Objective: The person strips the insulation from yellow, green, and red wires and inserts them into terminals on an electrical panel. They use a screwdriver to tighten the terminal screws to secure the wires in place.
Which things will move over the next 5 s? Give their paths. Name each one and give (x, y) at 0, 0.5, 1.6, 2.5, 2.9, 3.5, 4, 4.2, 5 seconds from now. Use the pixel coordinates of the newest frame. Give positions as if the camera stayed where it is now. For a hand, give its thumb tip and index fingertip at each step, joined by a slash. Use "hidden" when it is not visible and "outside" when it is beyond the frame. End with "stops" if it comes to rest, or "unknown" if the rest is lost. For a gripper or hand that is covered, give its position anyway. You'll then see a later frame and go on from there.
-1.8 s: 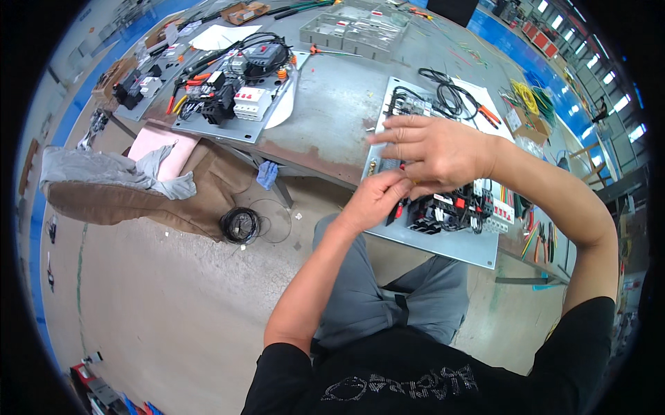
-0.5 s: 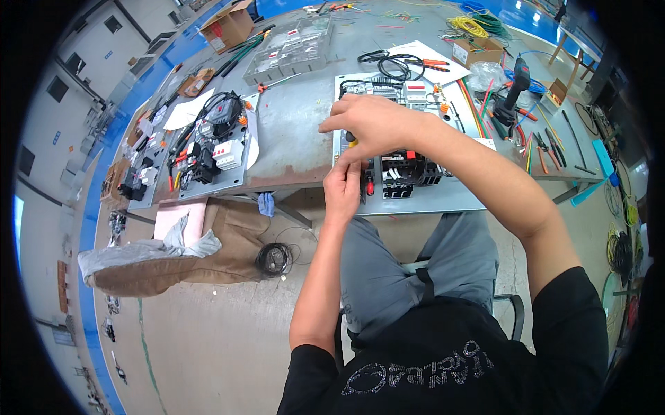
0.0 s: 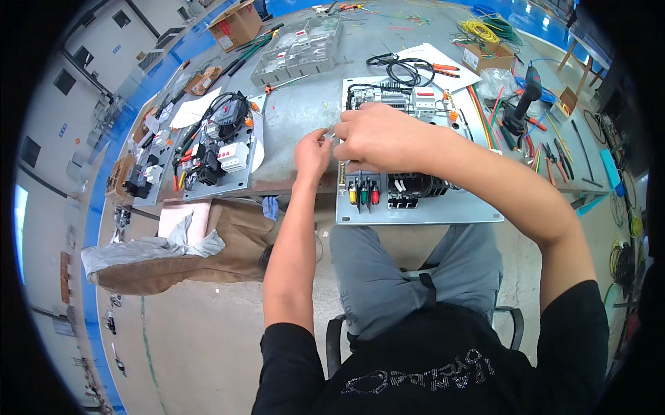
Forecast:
black and yellow T-handle hex key: (388, 132) (425, 113) (373, 157) (353, 187) (328, 137) (342, 154) (350, 147) (344, 146) (338, 148)
small silver terminal screw: (329, 131) (332, 132) (351, 197) hidden hidden hidden hidden hidden hidden
left hand: (329, 140)/(324, 132) (334, 140)/(334, 135) (351, 201)/(348, 190) (352, 192)/(348, 188) (348, 170)/(344, 159) (349, 166)/(350, 161) (352, 166)/(354, 164) (351, 166)/(354, 164) (350, 172)/(355, 171)
right hand: (357, 166)/(357, 151) (418, 121)/(423, 116) (375, 170)/(382, 149) (363, 188)/(358, 177) (334, 161)/(349, 145) (356, 152)/(341, 132) (323, 132)/(336, 121) (356, 140)/(376, 125) (314, 170)/(339, 151)

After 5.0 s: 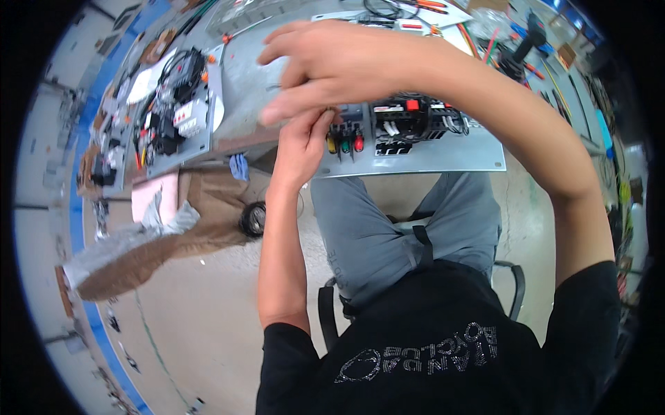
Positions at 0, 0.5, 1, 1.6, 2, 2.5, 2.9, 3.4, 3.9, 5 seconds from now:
black and yellow T-handle hex key: (312, 84) (308, 87) (307, 90) (308, 85) (303, 74) (309, 84) (303, 87) (310, 83) (316, 76) (304, 80)
left hand: (328, 113)/(335, 112) (323, 101)/(323, 103) (319, 105)/(326, 109) (326, 107)/(330, 116) (328, 107)/(333, 114) (329, 112)/(333, 114) (327, 115)/(328, 117) (340, 172)/(338, 161) (345, 162)/(345, 153) (330, 157)/(330, 149)
right hand: (280, 114)/(314, 87) (300, 59)/(342, 60) (301, 64)/(338, 54) (326, 83)/(351, 67) (304, 97)/(276, 83) (325, 94)/(363, 77) (295, 95)/(293, 74) (284, 82)/(293, 67) (292, 70)/(304, 59) (271, 95)/(278, 57)

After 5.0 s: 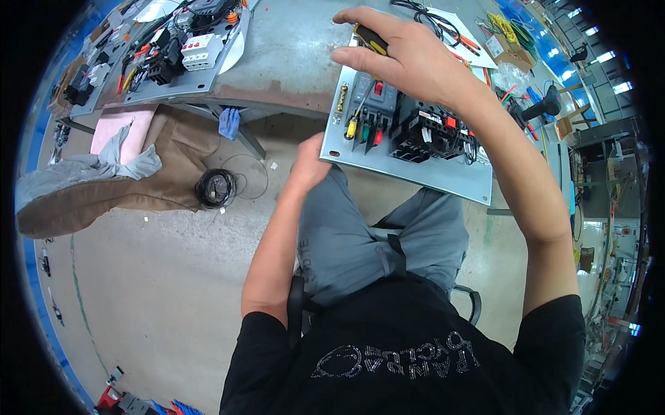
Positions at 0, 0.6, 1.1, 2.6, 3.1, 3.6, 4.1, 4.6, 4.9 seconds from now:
black and yellow T-handle hex key: (374, 57) (379, 59) (367, 71) (374, 80) (366, 74) (368, 79) (369, 75) (379, 79) (378, 75)
left hand: (328, 144)/(331, 136) (371, 83)/(368, 77) (365, 82)/(367, 87) (370, 99)/(364, 102) (362, 94)/(362, 98) (367, 99)/(367, 102) (365, 98)/(366, 102) (370, 102)/(370, 106) (369, 103)/(370, 107)
right hand: (343, 54)/(352, 24) (415, 74)/(428, 58) (388, 58)/(370, 33) (397, 85)/(389, 41) (415, 73)/(382, 45) (387, 78)/(383, 56) (373, 48)/(393, 60) (368, 62)/(402, 63) (413, 61)/(381, 31)

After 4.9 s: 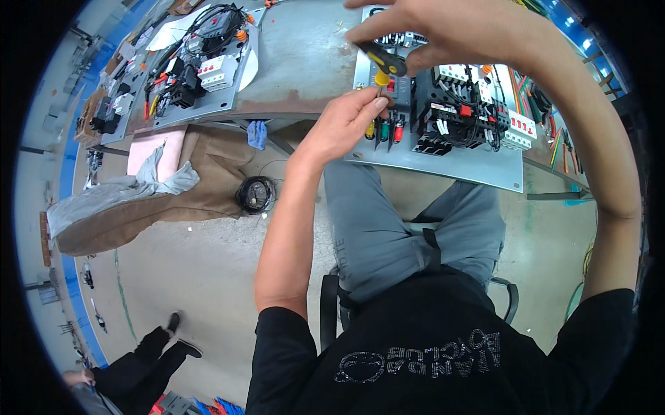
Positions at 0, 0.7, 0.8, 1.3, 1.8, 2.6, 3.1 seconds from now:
right hand: (409, 54)/(370, 30) (363, 56)/(409, 57) (377, 43)/(389, 42) (377, 51)/(390, 54) (384, 52)/(390, 44) (399, 64)/(383, 39) (407, 46)/(350, 38)

